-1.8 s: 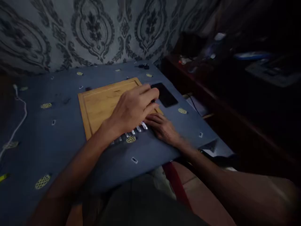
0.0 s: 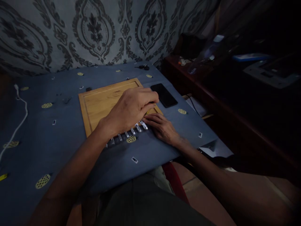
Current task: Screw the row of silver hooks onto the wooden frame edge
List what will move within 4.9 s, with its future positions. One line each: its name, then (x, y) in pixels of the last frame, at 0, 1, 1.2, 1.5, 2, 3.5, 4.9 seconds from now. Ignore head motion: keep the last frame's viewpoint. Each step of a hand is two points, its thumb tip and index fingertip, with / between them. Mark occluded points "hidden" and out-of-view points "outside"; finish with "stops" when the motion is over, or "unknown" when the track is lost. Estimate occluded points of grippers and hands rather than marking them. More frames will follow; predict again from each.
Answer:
left hand: (154, 103)/(156, 109) (168, 91)/(165, 101) (162, 74)/(160, 94) (186, 77)/(173, 102) (167, 60)/(159, 94) (166, 77)/(163, 99) unknown

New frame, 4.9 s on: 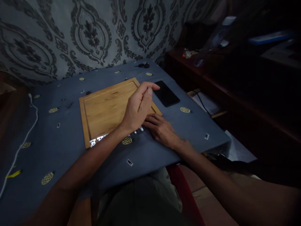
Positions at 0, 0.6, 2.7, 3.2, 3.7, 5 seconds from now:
yellow-handled screwdriver: hidden (122, 118) (102, 110) stops
silver metal hook: hidden hidden hidden (75, 105) (111, 119) (150, 125)

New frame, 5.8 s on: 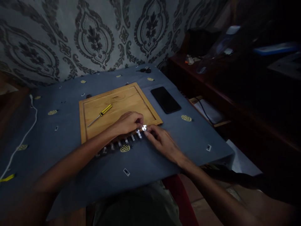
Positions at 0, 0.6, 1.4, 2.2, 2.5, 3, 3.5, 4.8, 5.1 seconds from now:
right hand: (146, 131)/(148, 136) (146, 135)/(148, 140) (146, 132)/(149, 138) (146, 134)/(148, 139) (146, 134)/(148, 139) (146, 134)/(148, 139) (145, 134)/(148, 140) (149, 135)/(143, 128) (149, 136)/(143, 131)

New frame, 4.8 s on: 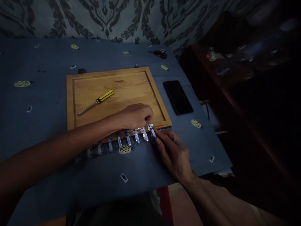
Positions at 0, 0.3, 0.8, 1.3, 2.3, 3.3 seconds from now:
left hand: (143, 122)/(146, 125) (142, 123)/(146, 126) (143, 124)/(144, 126) (125, 107)/(124, 108) (89, 110)/(87, 111) (54, 96)/(57, 95)
right hand: (157, 139)/(150, 128) (156, 139)/(149, 130) (154, 139)/(148, 132) (151, 140)/(148, 133) (151, 138)/(148, 132) (152, 138)/(149, 135)

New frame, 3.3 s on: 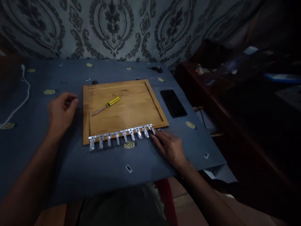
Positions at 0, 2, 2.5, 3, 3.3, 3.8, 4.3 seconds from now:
left hand: (77, 100)/(78, 100) (64, 91)/(59, 86) (66, 90)/(61, 85) (67, 79)/(63, 73) (55, 79)/(59, 79) (144, 120)/(146, 121) (148, 123)/(150, 125)

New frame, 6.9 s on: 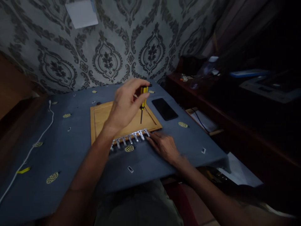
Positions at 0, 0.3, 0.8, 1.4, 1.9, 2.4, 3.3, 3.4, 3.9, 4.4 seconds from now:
yellow-handled screwdriver: (143, 104) (152, 110) (150, 113) (150, 114) (150, 114) (149, 115) stops
left hand: (147, 92)/(150, 87) (153, 106)/(159, 103) (151, 109)/(156, 107) (151, 109)/(156, 107) (151, 110)/(156, 108) (155, 109)/(155, 108) (151, 108)/(154, 108) (150, 108)/(153, 107) (152, 109)/(154, 107) (154, 109)/(154, 108)

